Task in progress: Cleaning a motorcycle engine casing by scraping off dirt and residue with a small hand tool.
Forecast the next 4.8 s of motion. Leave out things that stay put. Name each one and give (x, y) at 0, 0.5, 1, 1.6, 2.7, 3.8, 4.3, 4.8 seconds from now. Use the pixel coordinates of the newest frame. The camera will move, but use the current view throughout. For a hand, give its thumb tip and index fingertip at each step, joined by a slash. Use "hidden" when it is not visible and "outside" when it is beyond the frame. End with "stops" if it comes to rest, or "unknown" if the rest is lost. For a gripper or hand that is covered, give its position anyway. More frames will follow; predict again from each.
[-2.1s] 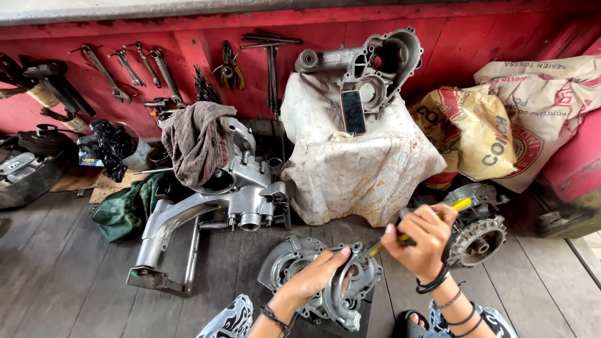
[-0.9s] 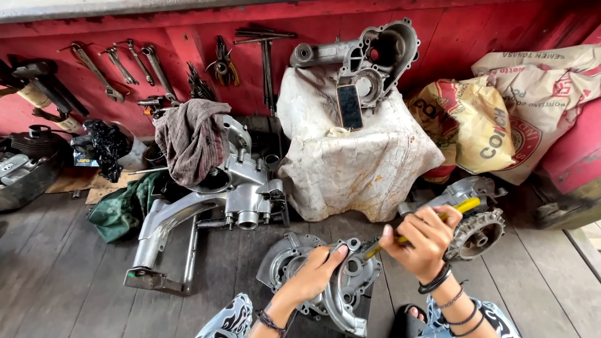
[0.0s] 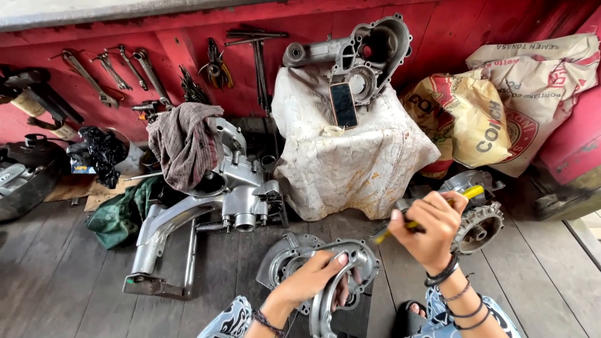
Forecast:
yellow-handled wire brush: (424, 216) (394, 232) (397, 231) (390, 235) (389, 232) (398, 229) (407, 217) (393, 225)
curved silver brake shoe: (326, 293) (331, 261) (332, 260) (332, 258) (330, 258) (327, 251) (323, 254) (329, 255)
left hand: (348, 254)/(355, 283) (351, 261)/(338, 260) (337, 250)/(332, 253) (329, 253)/(331, 252) (331, 240)/(326, 257) (320, 251)/(325, 245) (330, 245)/(324, 245) (335, 247)/(329, 248)
right hand: (395, 208)/(407, 229) (376, 221)/(389, 243) (376, 221)/(385, 243) (367, 227)/(380, 246) (366, 221)/(380, 242) (372, 222)/(382, 237) (395, 202)/(405, 228) (373, 214)/(382, 235)

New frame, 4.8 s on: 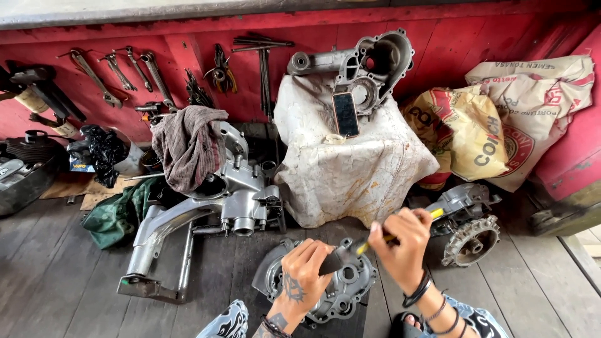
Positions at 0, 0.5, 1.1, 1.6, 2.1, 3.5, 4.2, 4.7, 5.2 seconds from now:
yellow-handled wire brush: (394, 234) (399, 227) (397, 226) (396, 234) (399, 236) (394, 239) (398, 238) (407, 228) (388, 237)
curved silver brake shoe: (330, 262) (328, 264) (317, 283) (319, 297) (323, 299) (333, 289) (328, 293) (329, 295) (336, 266)
left hand: (336, 254)/(330, 255) (349, 261)/(329, 256) (326, 242)/(340, 228) (343, 251)/(350, 264) (346, 254)/(352, 256) (334, 244)/(352, 240) (340, 248)/(358, 245) (352, 261)/(358, 234) (357, 267)/(347, 251)
right hand: (375, 222)/(383, 244) (376, 217)/(383, 231) (379, 215)/(388, 236) (380, 226)/(393, 244) (379, 232)/(384, 246) (370, 233)/(373, 245) (376, 232)/(380, 249) (393, 214)/(399, 235) (378, 225)/(387, 246)

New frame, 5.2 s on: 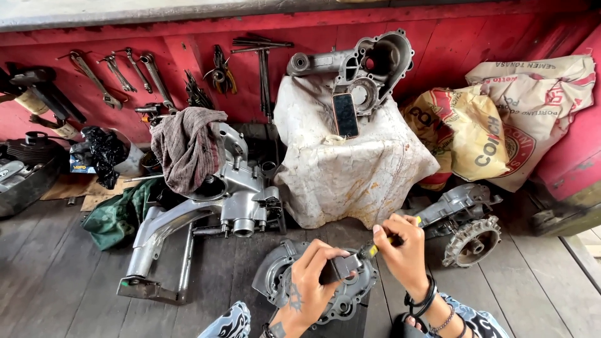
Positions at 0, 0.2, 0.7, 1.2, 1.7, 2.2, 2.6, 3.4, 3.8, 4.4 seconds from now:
yellow-handled wire brush: (388, 238) (390, 239) (389, 241) (394, 242) (394, 243) (393, 248) (404, 242) (408, 240) (406, 232) (391, 239)
curved silver brake shoe: (335, 269) (339, 273) (332, 273) (336, 270) (333, 269) (333, 269) (331, 268) (331, 268) (324, 282) (321, 301)
left hand: (356, 269)/(346, 253) (357, 272)/(348, 257) (352, 272)/(344, 254) (351, 267)/(344, 251) (342, 263)/(339, 249) (339, 262)/(342, 250) (339, 259)/(341, 249) (339, 258)/(340, 249) (336, 266)/(343, 252) (341, 257)/(347, 261)
right hand: (377, 227)/(386, 248) (375, 227)/(381, 249) (374, 230)/(382, 251) (377, 231)/(382, 252) (377, 233)/(382, 252) (374, 237)/(384, 259) (383, 231)/(387, 249) (386, 229)/(389, 248) (397, 218)/(405, 243) (364, 280)/(381, 259)

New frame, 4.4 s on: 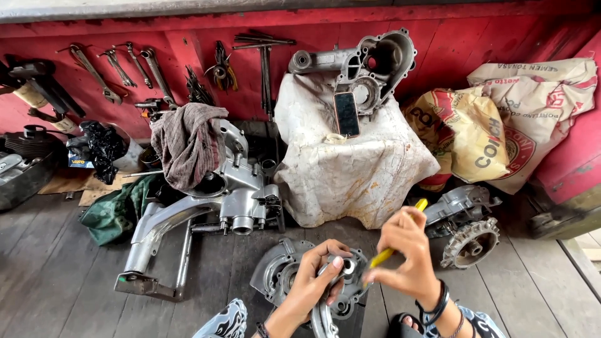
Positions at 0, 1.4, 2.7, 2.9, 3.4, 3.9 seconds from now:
yellow-handled wire brush: (393, 239) (400, 255) (383, 240) (367, 253) stops
curved silver brake shoe: (322, 300) (320, 303) (331, 272) (327, 271) (324, 266) (328, 272)
left hand: (342, 257)/(348, 261) (360, 275)/(352, 282) (357, 271)/(346, 257) (353, 268)/(338, 255) (347, 267)/(332, 251) (352, 270)/(337, 254)
right hand: (365, 280)/(383, 260) (380, 256)/(390, 269) (382, 234)/(374, 241) (365, 252)/(371, 258) (362, 248)/(378, 255) (362, 254)/(378, 258)

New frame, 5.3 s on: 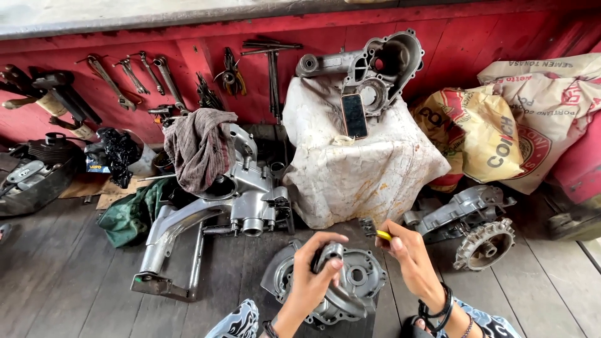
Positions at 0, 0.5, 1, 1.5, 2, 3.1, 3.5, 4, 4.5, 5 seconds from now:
yellow-handled wire brush: (380, 233) (388, 257) (403, 273) (429, 257) (422, 255) (414, 248) (407, 248) (414, 249) stops
curved silver brake shoe: (330, 282) (324, 295) (344, 295) (352, 273) (351, 277) (337, 271) (337, 276) (343, 279) (353, 289) (339, 275)
left hand: (342, 259)/(346, 243) (319, 241)/(347, 243) (339, 248)/(366, 252) (347, 325)/(361, 226) (381, 335)/(364, 228) (343, 306)/(360, 233) (348, 319)/(363, 235) (361, 326)/(367, 233) (373, 279)/(374, 246) (351, 320)/(362, 235)
right hand: (394, 237)/(382, 253) (360, 273)/(360, 246) (359, 269)/(354, 252) (390, 240)/(390, 229) (382, 244)/(385, 236) (377, 241)/(372, 236) (385, 238)/(369, 235) (386, 232)/(383, 246) (388, 230)/(382, 251) (396, 225)/(382, 221)

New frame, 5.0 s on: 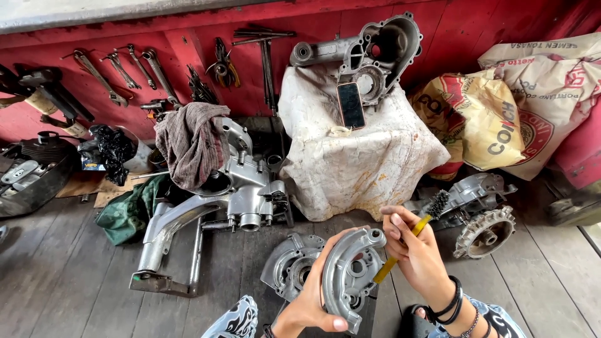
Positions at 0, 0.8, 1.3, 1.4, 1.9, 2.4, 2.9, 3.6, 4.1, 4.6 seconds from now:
yellow-handled wire brush: (411, 237) (409, 238) (408, 240) (408, 239) (406, 234) (399, 233) (398, 219) (418, 224) (414, 232) (426, 223)
curved silver brake shoe: (335, 272) (333, 270) (335, 273) (338, 275) (330, 258) (336, 253) (330, 248) (334, 260) stops
left hand: (347, 320)/(359, 229) (341, 312)/(356, 229) (338, 310)/(365, 235) (344, 314)/(367, 238) (330, 287)/(356, 226) (321, 275)/(357, 228) (307, 262)/(347, 223) (323, 276)/(355, 229) (327, 278)/(353, 228) (331, 284)/(356, 228)
right hand: (394, 217)/(380, 213) (385, 228)/(381, 225) (385, 226)/(379, 240) (388, 222)/(383, 243) (372, 229)/(363, 223) (376, 219)/(365, 230) (393, 232)/(379, 213) (392, 218)/(405, 234) (378, 229)/(399, 243) (391, 219)/(404, 230)

